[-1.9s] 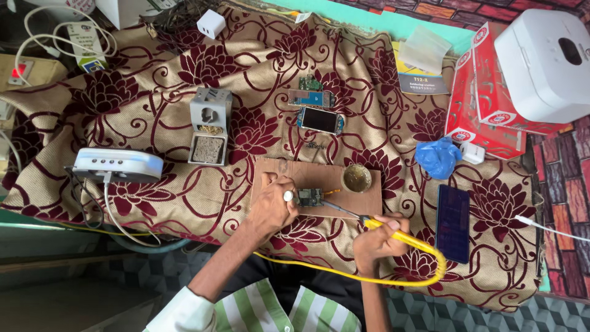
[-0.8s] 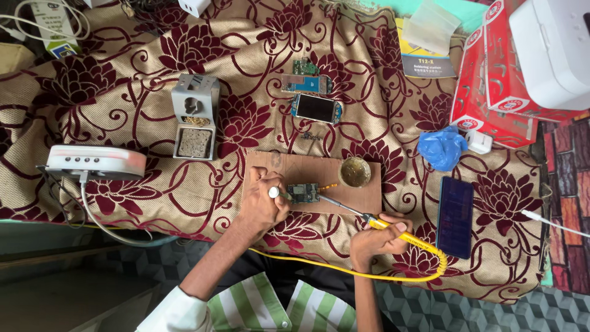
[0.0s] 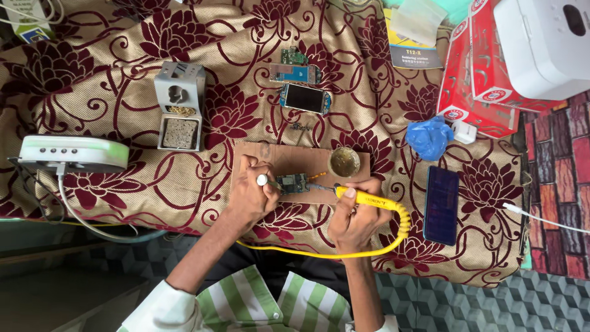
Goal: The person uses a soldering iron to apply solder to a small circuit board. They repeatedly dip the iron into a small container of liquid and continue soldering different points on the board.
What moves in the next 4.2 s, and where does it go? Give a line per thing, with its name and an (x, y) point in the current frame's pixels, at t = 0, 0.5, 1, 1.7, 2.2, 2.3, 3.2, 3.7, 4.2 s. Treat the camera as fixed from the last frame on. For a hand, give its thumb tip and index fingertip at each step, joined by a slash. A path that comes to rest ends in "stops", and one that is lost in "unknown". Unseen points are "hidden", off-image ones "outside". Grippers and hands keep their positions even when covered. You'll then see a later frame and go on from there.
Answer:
yellow soldering iron: (345, 193) (356, 199) (355, 205) (364, 219) (370, 216) (369, 212) (375, 220) (397, 202) (381, 194)
white-capped green screwdriver: (264, 181) (265, 182) (264, 180) (269, 186) (250, 175) (255, 171) (262, 173) stops
left hand: (270, 180)/(267, 180) (272, 181)/(266, 182) (271, 179)/(267, 180) (273, 185)/(269, 182) (260, 175)/(260, 175) (261, 173)/(258, 170) (268, 174)/(266, 172) stops
right hand: (350, 185)/(346, 193) (369, 191)/(368, 214) (368, 197)/(368, 215) (382, 216)/(372, 222) (389, 214)/(383, 220) (386, 211)/(377, 220) (398, 222)/(388, 231) (422, 204)/(409, 216) (403, 192)/(395, 210)

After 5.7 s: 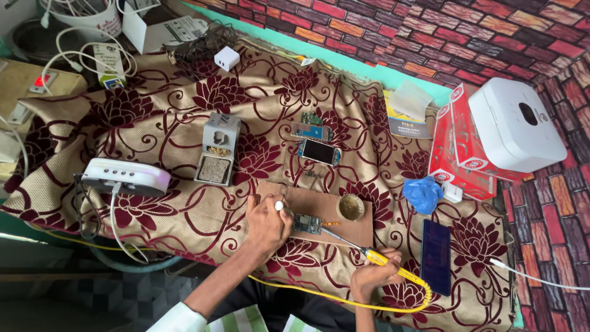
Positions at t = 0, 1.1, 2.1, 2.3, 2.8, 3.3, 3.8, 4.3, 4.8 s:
yellow soldering iron: (374, 256) (354, 219) (393, 259) (386, 252) stops
white-capped green screwdriver: (281, 207) (280, 201) (280, 202) (279, 204) (277, 210) (272, 201) (269, 204) (291, 218) (278, 215)
small circuit board with orange ribbon: (307, 224) (307, 224) (307, 224) (307, 224) (301, 217) stops
left hand: (284, 207)/(283, 204) (284, 205)/(282, 195) (284, 204)/(282, 200) (283, 205)/(282, 201) (280, 210)/(280, 208) (273, 203)/(274, 196) (271, 206)/(269, 206) (291, 220)/(290, 215) (282, 214)/(283, 216)
right hand: (394, 256)/(381, 262) (358, 208)/(362, 216) (410, 258)/(397, 258) (408, 250)/(392, 252) (402, 246)/(388, 248) (399, 249)/(388, 251) (398, 253)/(391, 252) (402, 250)/(402, 247) (402, 247)/(394, 250)

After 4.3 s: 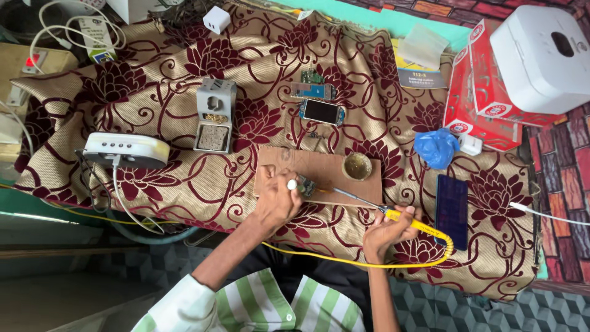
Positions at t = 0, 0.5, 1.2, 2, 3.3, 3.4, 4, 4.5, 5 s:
yellow soldering iron: (393, 215) (393, 216) (391, 217) (390, 219) (372, 215) stops
white-capped green screwdriver: (293, 184) (281, 183) (279, 170) (291, 190) (277, 180) (279, 179) (289, 169) (282, 166) (284, 168)
left hand: (294, 187)/(292, 181) (284, 181)/(286, 183) (284, 175)/(283, 174) (292, 194)/(293, 190) (278, 181)/(283, 185) (279, 180)/(286, 184) (293, 171)/(289, 163) (287, 171)/(285, 167) (288, 170)/(286, 164)
right hand: (412, 211)/(412, 208) (412, 208)/(404, 211) (409, 215)/(408, 211) (404, 213)/(403, 213) (387, 209)/(382, 214) stops

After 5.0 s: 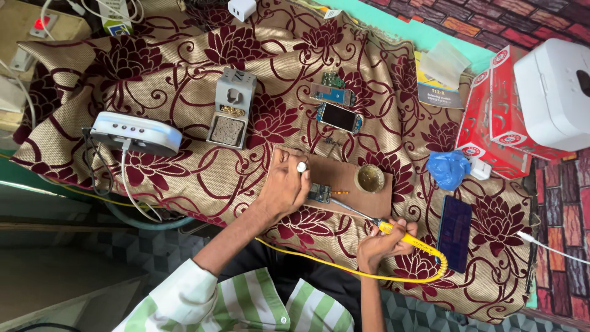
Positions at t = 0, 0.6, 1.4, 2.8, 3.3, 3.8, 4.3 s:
yellow soldering iron: (385, 228) (374, 201) (369, 204) (370, 212) (399, 237) (401, 213) (432, 238)
right hand: (402, 221)/(392, 228) (381, 188)/(382, 206) (371, 194)/(372, 206) (377, 203)/(376, 227) (418, 234)/(409, 242) (417, 213)/(410, 222) (452, 242)/(436, 239)

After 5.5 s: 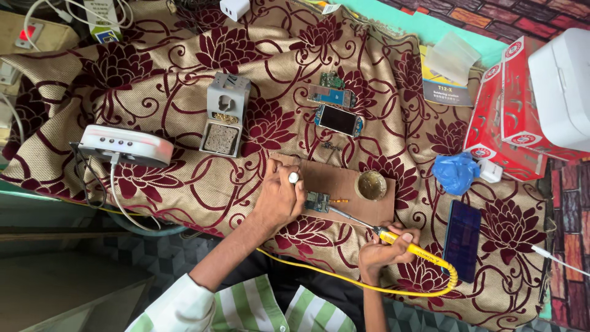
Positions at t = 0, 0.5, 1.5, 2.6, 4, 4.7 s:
yellow soldering iron: (387, 236) (379, 234) (365, 224) (404, 244) (390, 235) (385, 239)
right hand: (411, 234)/(397, 235) (397, 229)/(388, 235) (370, 219)/(373, 225) (426, 243)/(409, 241) (414, 232)/(400, 233) (403, 236)/(397, 243)

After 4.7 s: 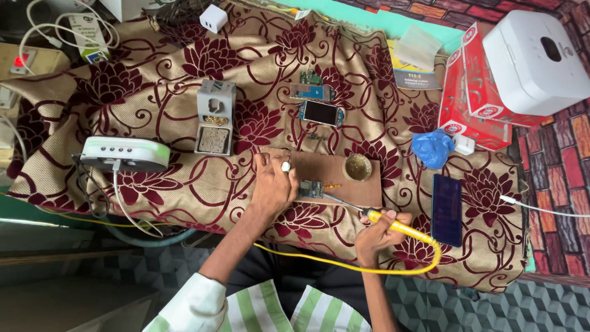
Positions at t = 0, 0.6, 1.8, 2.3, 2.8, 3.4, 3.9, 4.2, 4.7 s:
yellow soldering iron: (375, 217) (364, 212) (378, 208) (380, 209) stops
white-capped green screwdriver: (286, 167) (284, 168) (284, 166) (284, 165) (283, 171) (281, 172) (278, 174) (296, 191) (280, 172)
left hand: (291, 171)/(286, 166) (291, 171)/(287, 165) (291, 168)/(286, 163) (289, 168)/(285, 163) (289, 172)/(285, 169) (289, 171)/(285, 169) (289, 175)/(282, 173) (299, 195)/(291, 187) (264, 200)/(283, 190)
right hand: (390, 211)/(386, 219) (368, 199)/(367, 215) (397, 205)/(394, 203) (400, 204)/(386, 208) (394, 208)/(389, 209) (394, 207)/(388, 210) (395, 208)/(384, 213) (394, 209)/(386, 213) (397, 209)/(390, 210)

